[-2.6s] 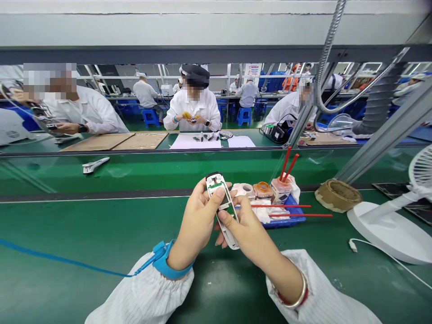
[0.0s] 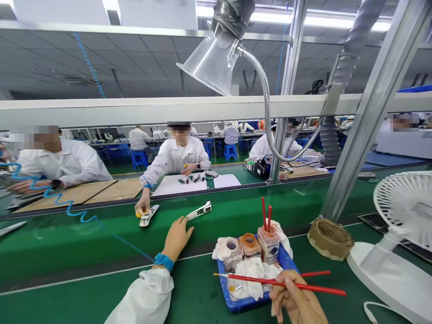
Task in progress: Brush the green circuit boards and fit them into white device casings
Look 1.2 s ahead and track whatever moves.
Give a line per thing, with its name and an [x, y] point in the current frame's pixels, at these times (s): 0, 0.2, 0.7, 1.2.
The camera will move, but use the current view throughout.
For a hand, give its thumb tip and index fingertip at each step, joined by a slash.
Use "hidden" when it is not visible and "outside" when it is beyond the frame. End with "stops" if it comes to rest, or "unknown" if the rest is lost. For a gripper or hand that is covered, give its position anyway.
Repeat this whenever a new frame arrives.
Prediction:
white device casing with fitted circuit board: [199, 212] [199, 212] [186, 215] [179, 218]
left hand: [191, 225]/[188, 216] [181, 226]/[180, 219] [181, 220]/[178, 219] [176, 225]/[174, 224]

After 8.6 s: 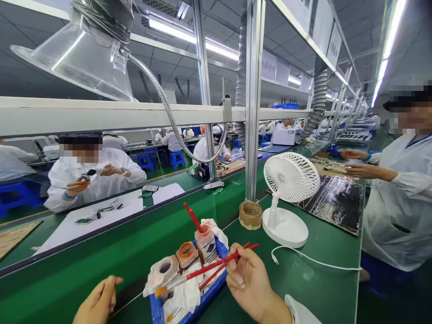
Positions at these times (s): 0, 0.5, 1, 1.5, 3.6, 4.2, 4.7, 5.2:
long red-handled brush: [206, 269] [221, 243] [167, 247] [186, 302] hidden outside outside outside
white device casing: [214, 185] [214, 185] [214, 185] [214, 185] [118, 259] outside outside outside
green circuit board with display: [218, 192] [218, 192] [218, 192] [218, 192] [140, 241] [137, 314] outside outside
left hand: [119, 273]/[122, 286] [140, 260]/[141, 277] [136, 261]/[140, 277] [135, 260]/[137, 277] [126, 246]/[128, 246] outside outside outside
right hand: [238, 246]/[234, 252] [218, 238]/[215, 249] [160, 246]/[169, 260] [178, 293]/[183, 313] unknown

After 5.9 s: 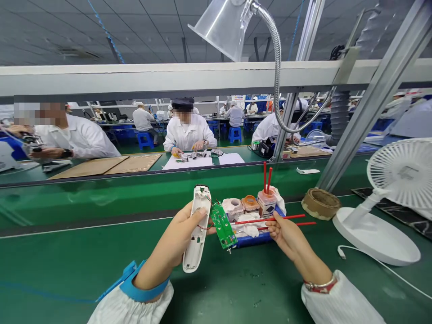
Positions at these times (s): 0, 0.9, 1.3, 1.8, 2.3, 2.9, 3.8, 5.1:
white device casing: [197, 229] [207, 233] [211, 236] [221, 241] [228, 239] [228, 240] [231, 248] [232, 246]
green circuit board with display: [223, 226] [244, 227] [250, 232] [256, 236] [256, 230] [254, 233] [253, 227] [252, 227]
left hand: [210, 206]/[213, 208] [221, 219]/[224, 213] [224, 222]/[229, 216] [237, 248]/[241, 216] [244, 233]/[246, 210] [244, 236]/[246, 220] [246, 233]/[254, 222] [237, 229]/[234, 208]
right hand: [271, 213]/[271, 219] [270, 216]/[264, 220] [274, 214]/[271, 221] [261, 235]/[252, 245] [263, 226]/[256, 238] [257, 230]/[254, 215] [248, 239]/[239, 235] [246, 246]/[232, 230]

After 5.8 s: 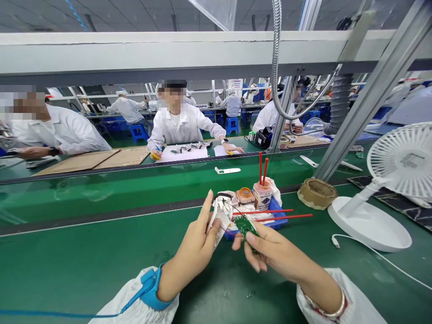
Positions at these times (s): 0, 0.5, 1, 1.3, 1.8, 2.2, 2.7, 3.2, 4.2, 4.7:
white device casing: [219, 221] [217, 224] [218, 229] [220, 240] [222, 239] [222, 242] [220, 243] [223, 242] [230, 247] [229, 241]
green circuit board with display: [247, 230] [239, 220] [233, 220] [235, 228] [237, 223] [239, 237] [232, 234] stops
left hand: [221, 222]/[212, 192] [216, 223]/[229, 208] [220, 227]/[231, 214] [224, 231]/[236, 230] [230, 233]/[237, 219] [230, 236]/[235, 224] [223, 228]/[233, 237] [225, 234]/[231, 206] [228, 226]/[219, 198] [227, 225]/[219, 197]
right hand: [245, 231]/[236, 243] [241, 222]/[230, 213] [233, 225]/[229, 211] [229, 229]/[233, 210] [235, 219]/[232, 219] [232, 218]/[233, 224] [220, 229]/[230, 224] [227, 237]/[231, 222] [228, 234]/[232, 225] [227, 237]/[241, 242]

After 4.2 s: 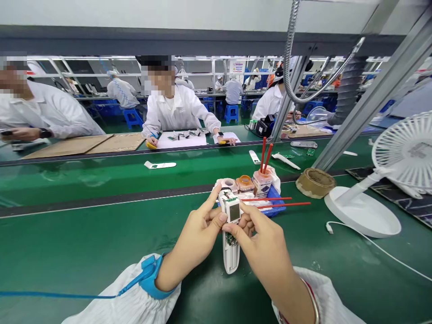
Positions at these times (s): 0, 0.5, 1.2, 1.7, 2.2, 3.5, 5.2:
white device casing: [230, 231] [229, 226] [229, 228] [230, 230] [226, 220] [222, 232] [202, 172]
green circuit board with display: [232, 221] [232, 218] [229, 219] [228, 220] [224, 215] [215, 223] hidden
left hand: [228, 211]/[218, 184] [228, 210]/[219, 182] [223, 205]/[219, 183] [232, 213]/[221, 185] [228, 207]/[215, 182] [222, 206]/[215, 197] [208, 138]/[205, 139]
right hand: [228, 219]/[232, 211] [227, 222]/[241, 227] [221, 222]/[245, 235] [223, 225]/[236, 229] [222, 231]/[223, 233] [227, 238]/[220, 251] unknown

